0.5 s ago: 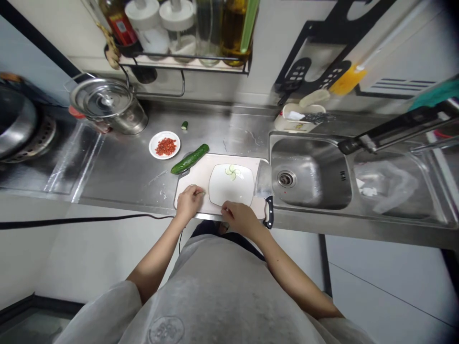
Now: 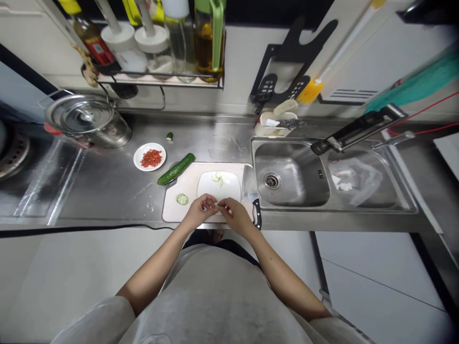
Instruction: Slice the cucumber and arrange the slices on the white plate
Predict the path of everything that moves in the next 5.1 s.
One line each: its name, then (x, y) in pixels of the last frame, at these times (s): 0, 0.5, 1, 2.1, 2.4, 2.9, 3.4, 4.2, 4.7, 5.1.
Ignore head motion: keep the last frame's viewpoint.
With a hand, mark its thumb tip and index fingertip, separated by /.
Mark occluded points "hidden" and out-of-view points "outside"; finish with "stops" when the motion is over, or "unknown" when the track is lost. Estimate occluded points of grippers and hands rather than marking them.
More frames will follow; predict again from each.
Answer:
thin cucumber slice: (216, 204) (223, 200) (230, 193) (234, 188) (234, 188) (234, 188) (235, 192) stops
left hand: (220, 208)/(216, 202) (222, 198)/(221, 194) (228, 196)/(227, 187) (231, 190)/(232, 185) (232, 190)/(232, 186) (232, 190)/(231, 186) (230, 190)/(230, 186) (197, 196)/(196, 193) (185, 201)/(181, 198) (183, 202)/(183, 201)
right hand: (220, 207)/(218, 206) (229, 200)/(225, 201) (235, 199)/(232, 201) (236, 197)/(236, 195) (236, 198)/(235, 195) (236, 198)/(235, 195) (240, 196)/(239, 191) (250, 204)/(247, 200) (246, 201)/(245, 197) (245, 202)/(244, 198)

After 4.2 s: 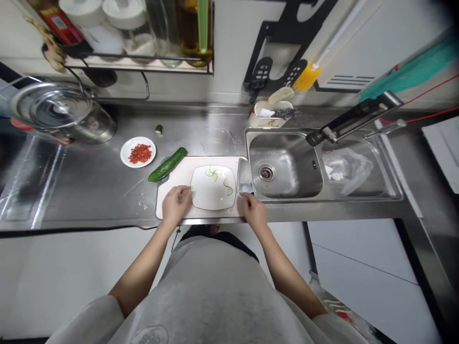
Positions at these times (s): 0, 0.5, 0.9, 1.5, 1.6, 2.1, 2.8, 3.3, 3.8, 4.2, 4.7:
thin cucumber slice: hidden (177, 194) (179, 194) (203, 201) (205, 201) (207, 204) (212, 203) (220, 199) (227, 186) stops
left hand: (191, 192)/(190, 189) (179, 197)/(175, 194) (177, 199)/(177, 197) (202, 203)/(198, 196) (205, 204)/(200, 197) (209, 206)/(204, 199) (207, 198)/(214, 201) (219, 201)/(218, 193) (225, 189)/(225, 186) (224, 187)/(225, 187) (227, 184)/(227, 185)
right hand: (246, 198)/(243, 194) (241, 195)/(240, 191) (240, 196)/(239, 192) (211, 201)/(207, 194) (212, 202)/(208, 195) (211, 203)/(209, 203) (215, 202)/(213, 203) (225, 198)/(225, 200) (232, 183)/(230, 186) (231, 181)/(230, 184) (240, 180)/(237, 178)

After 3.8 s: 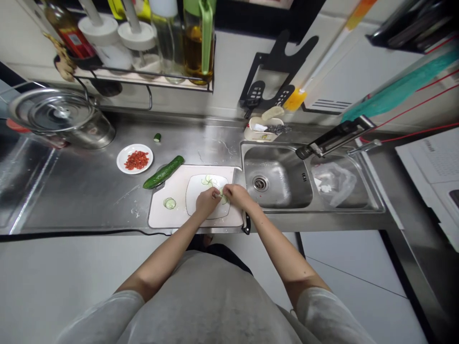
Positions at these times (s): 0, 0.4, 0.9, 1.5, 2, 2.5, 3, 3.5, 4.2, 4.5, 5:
left hand: (219, 198)/(219, 195) (219, 195)/(219, 196) (221, 192)/(221, 193) (222, 193)/(222, 195) (221, 193)/(221, 194) (221, 193)/(221, 194) (222, 193)/(220, 193) (221, 193)/(220, 193) (172, 200)/(172, 197) (170, 204)/(167, 202) (169, 205)/(171, 205)
right hand: (226, 192)/(224, 195) (226, 190)/(224, 193) (234, 189)/(231, 187) (231, 193)/(230, 194) (234, 194)/(231, 195) (229, 198)/(227, 195) (227, 199)/(224, 194) (228, 198)/(225, 192) (226, 191)/(225, 185) (224, 192)/(222, 188) (223, 197)/(221, 193)

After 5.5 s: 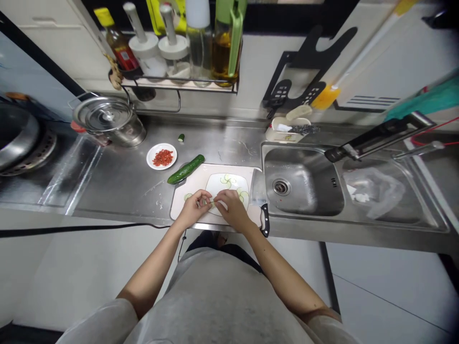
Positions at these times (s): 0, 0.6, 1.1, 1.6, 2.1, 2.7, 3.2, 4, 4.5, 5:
thin cucumber slice: (212, 201) (224, 205) (227, 198) (223, 203) stops
left hand: (212, 204)/(211, 197) (223, 201)/(221, 196) (226, 204)/(224, 193) (221, 206)/(225, 197) stops
right hand: (216, 201)/(214, 202) (228, 204)/(226, 207) (229, 205)/(229, 207) (226, 206)/(225, 209) (226, 206)/(225, 209) (226, 213)/(225, 213) (225, 214)/(224, 214) (226, 212)/(226, 210) stops

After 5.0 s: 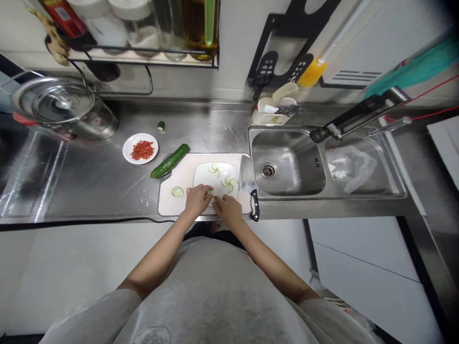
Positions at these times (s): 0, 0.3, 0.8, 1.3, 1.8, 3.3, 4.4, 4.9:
thin cucumber slice: hidden hidden hidden (178, 191) (181, 190) (213, 190) stops
left hand: (211, 194)/(213, 189) (211, 193)/(213, 190) (194, 202)/(195, 199) (179, 195)/(176, 191) (179, 195)/(180, 192) (211, 184)/(213, 186) (210, 195)/(212, 190) (212, 195)/(212, 190)
right hand: (214, 202)/(216, 200) (214, 202)/(215, 199) (234, 199)/(232, 194) (234, 196)/(232, 192) (235, 195)/(232, 192) (217, 186)/(215, 188) (217, 196)/(217, 196) (217, 195)/(218, 192)

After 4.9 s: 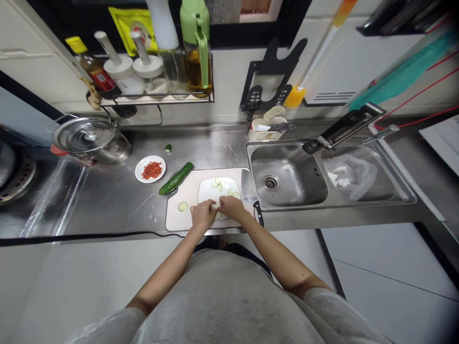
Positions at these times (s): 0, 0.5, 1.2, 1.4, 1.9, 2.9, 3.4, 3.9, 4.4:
thin cucumber slice: hidden hidden hidden hidden hidden (183, 206) (185, 205) (204, 204) (209, 203)
left hand: (216, 208)/(215, 204) (213, 207)/(213, 203) (216, 207)/(214, 207) (217, 207)/(214, 207) (217, 206)/(214, 207) (184, 208)/(180, 205) (183, 209)/(182, 206) (202, 203)/(199, 197) (205, 198)/(207, 199)
right hand: (221, 208)/(222, 206) (225, 202)/(227, 201) (229, 210)/(232, 211) (228, 209)/(231, 211) (226, 210)/(229, 213) (242, 212)/(243, 215) (241, 211)/(242, 215) (213, 201)/(211, 197) (213, 198)/(212, 201)

